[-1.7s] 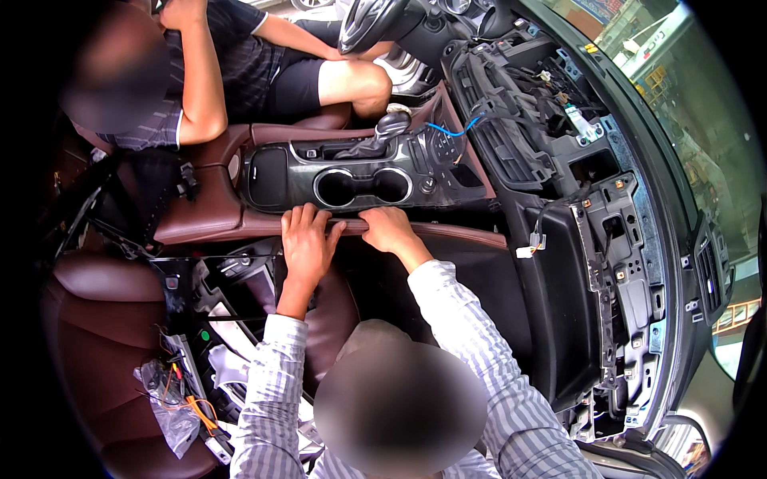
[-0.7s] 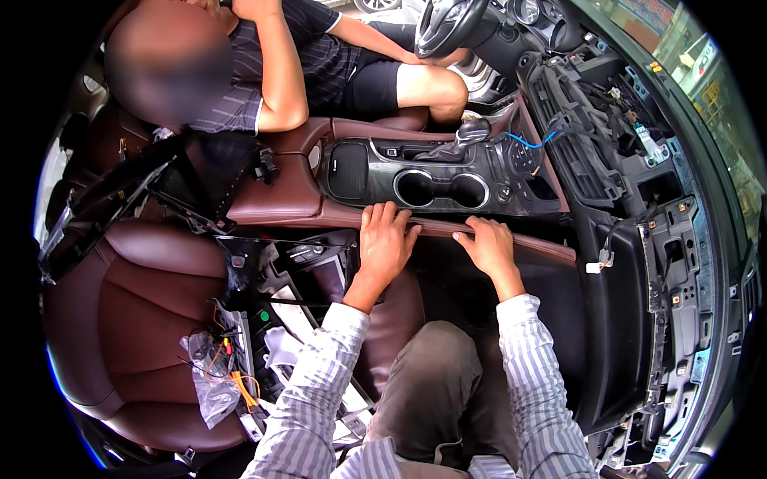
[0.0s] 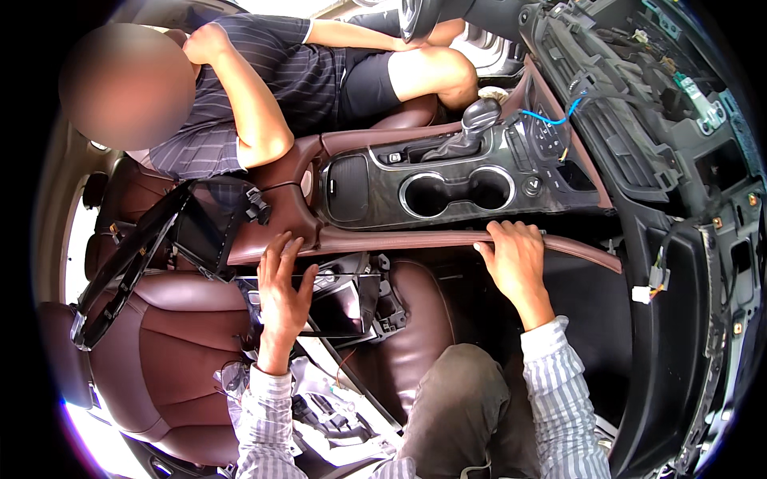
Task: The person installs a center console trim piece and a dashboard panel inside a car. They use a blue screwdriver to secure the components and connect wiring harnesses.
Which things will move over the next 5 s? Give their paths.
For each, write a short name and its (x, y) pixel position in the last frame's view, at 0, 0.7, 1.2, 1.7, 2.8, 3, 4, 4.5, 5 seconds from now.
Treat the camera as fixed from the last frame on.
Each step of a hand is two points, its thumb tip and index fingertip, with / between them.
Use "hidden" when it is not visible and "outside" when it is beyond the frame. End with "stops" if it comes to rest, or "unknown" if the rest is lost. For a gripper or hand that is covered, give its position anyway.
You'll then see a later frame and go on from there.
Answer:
long brown leather console trim strip: (465, 237) (467, 243) (467, 246) (484, 234) (462, 239) stops
left hand: (311, 267)/(298, 239) (343, 261)/(312, 230) (341, 261)/(312, 234) (372, 237)/(360, 211) (512, 237)/(505, 234) (512, 235)/(505, 234) (501, 233)/(494, 225) (515, 235)/(498, 219) (531, 245)/(511, 219)
right hand: (481, 245)/(494, 235) (482, 248)/(495, 238) (480, 253)/(494, 242) (486, 241)/(500, 233) (583, 187)/(584, 195) (575, 174)/(578, 186) (584, 259)/(576, 252) (577, 282)/(570, 282) (535, 383)/(538, 387)

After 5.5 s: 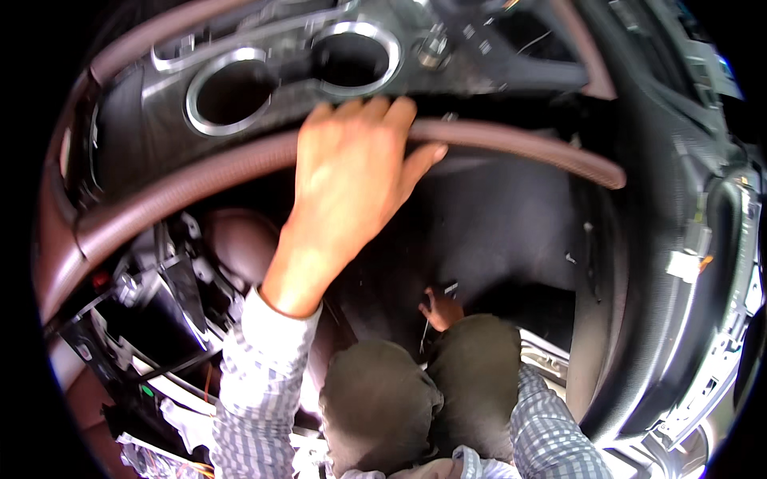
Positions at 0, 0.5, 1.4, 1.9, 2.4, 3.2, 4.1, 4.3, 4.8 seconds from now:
long brown leather console trim strip: (324, 141) (313, 135) (322, 130) (333, 133) (331, 131) (347, 119) (324, 124) stops
blue-handled forked screwdriver tool: (428, 314) (434, 298) (455, 247) (465, 253) (461, 252) (510, 168) (482, 163) (486, 164) (492, 156)
left hand: (439, 150)/(404, 123) (425, 151)/(393, 120) (435, 150)/(417, 106) (459, 148)/(444, 115) (438, 128)/(432, 114) (446, 170)/(450, 117) (431, 165)/(443, 127) (432, 163)/(446, 128) (431, 144)/(434, 126)
right hand: (423, 306)/(430, 289) (412, 308)/(418, 295) (459, 246)/(453, 246) (435, 163)/(433, 191) (457, 314)/(478, 237) (536, 188)/(524, 186) (472, 194)/(470, 158) (477, 193)/(485, 150) (485, 181)/(481, 163)

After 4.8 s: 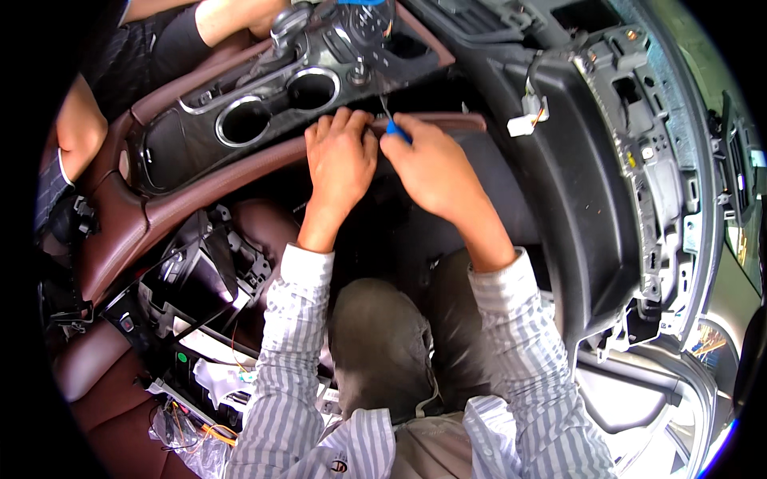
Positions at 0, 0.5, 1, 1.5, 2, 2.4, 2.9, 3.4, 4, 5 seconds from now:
blue-handled forked screwdriver tool: (392, 126) (446, 165) (483, 158) (503, 154) (518, 173) (533, 178) (520, 160) (507, 164) (484, 155) (572, 146)
left hand: (368, 134)/(369, 123) (415, 87)/(379, 39) (451, 70)/(428, 5) (454, 70)/(432, 33) (453, 75)/(439, 36) (441, 76)/(429, 36) (445, 78)/(430, 33) (440, 75)/(422, 33) outside outside
right hand: (388, 139)/(396, 135) (446, 211)/(449, 172) (482, 198)/(483, 168) (518, 196)/(490, 167) (540, 211)/(503, 172) (548, 219)/(512, 183) (511, 188)/(498, 155) (497, 191)/(493, 162) (474, 175)/(470, 153) (565, 180)/(565, 141)

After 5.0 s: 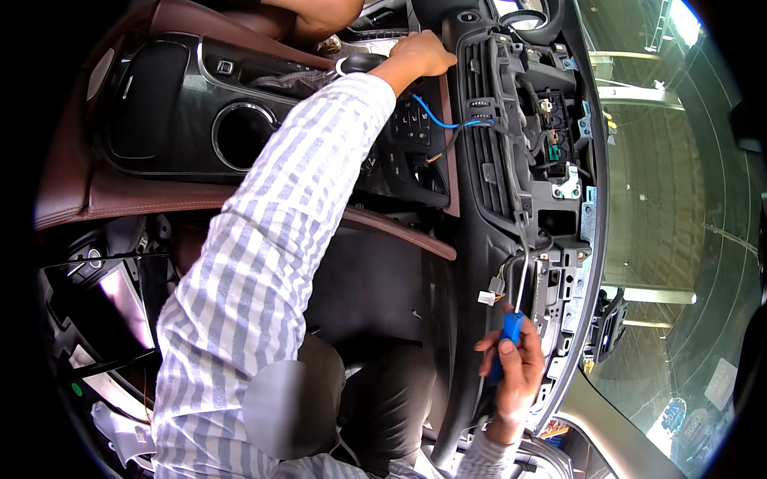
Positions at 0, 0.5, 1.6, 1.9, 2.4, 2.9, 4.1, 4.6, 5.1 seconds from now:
blue-handled forked screwdriver tool: (514, 317) (551, 290) (498, 197) (482, 189) (504, 181) (517, 181) stops
left hand: (451, 56)/(424, 47) (447, 58)/(426, 44) (461, 161)/(456, 155) (466, 156)/(455, 152) (463, 155)/(452, 149) (454, 163)/(443, 154) (460, 158)/(440, 149) (462, 155)/(442, 150) (451, 152)/(440, 149)
right hand: (505, 339)/(507, 309) (558, 311)/(562, 288) (524, 207)/(521, 204) (519, 194)/(517, 197) (524, 187)/(510, 172) (535, 188)/(527, 176) (542, 201)/(536, 189) (533, 199)/(522, 173) (528, 198)/(525, 175)

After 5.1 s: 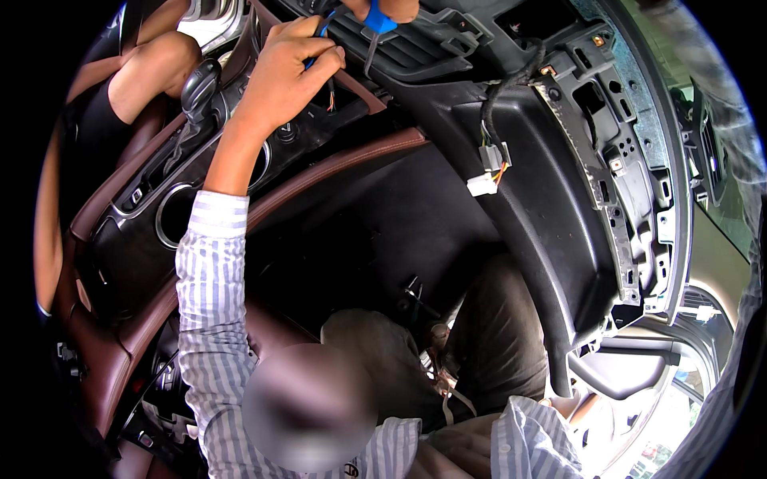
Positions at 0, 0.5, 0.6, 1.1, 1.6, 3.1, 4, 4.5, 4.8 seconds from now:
blue-handled forked screwdriver tool: (379, 23) outside outside outside outside outside outside outside outside
left hand: (335, 53)/(331, 59) (318, 77)/(319, 71) (339, 69)/(332, 64) (355, 58)/(339, 67) (357, 62)/(341, 71) (310, 109)/(325, 87) (425, 113)/(387, 101) (426, 137)/(425, 131) (452, 146)/(446, 133)
right hand: (412, 18)/(381, 1) (530, 13)/outside outside outside outside outside outside outside outside

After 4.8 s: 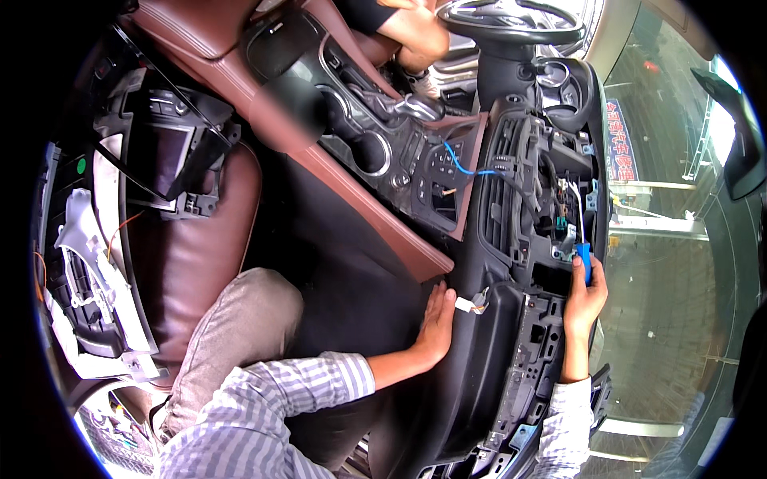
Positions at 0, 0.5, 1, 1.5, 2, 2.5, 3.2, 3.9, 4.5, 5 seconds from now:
blue-handled forked screwdriver tool: (582, 248) (577, 241) (565, 237) (561, 240) (564, 249) (565, 242) (567, 243) (570, 240) (572, 240) (595, 238)
left hand: (446, 291)/(440, 285) (472, 307)/(445, 284) (411, 278)/(422, 280) (386, 305)/(394, 306) (397, 310)/(400, 308) stops
right hand: (578, 258)/(582, 255) (572, 253)/(578, 252) (563, 252)/(564, 252) (560, 255)/(559, 259) (563, 264)/(564, 263) (562, 257)/(560, 262) (568, 256)/(566, 260) (570, 252)/(567, 257) (571, 253)/(569, 258) (588, 257)/(597, 258)

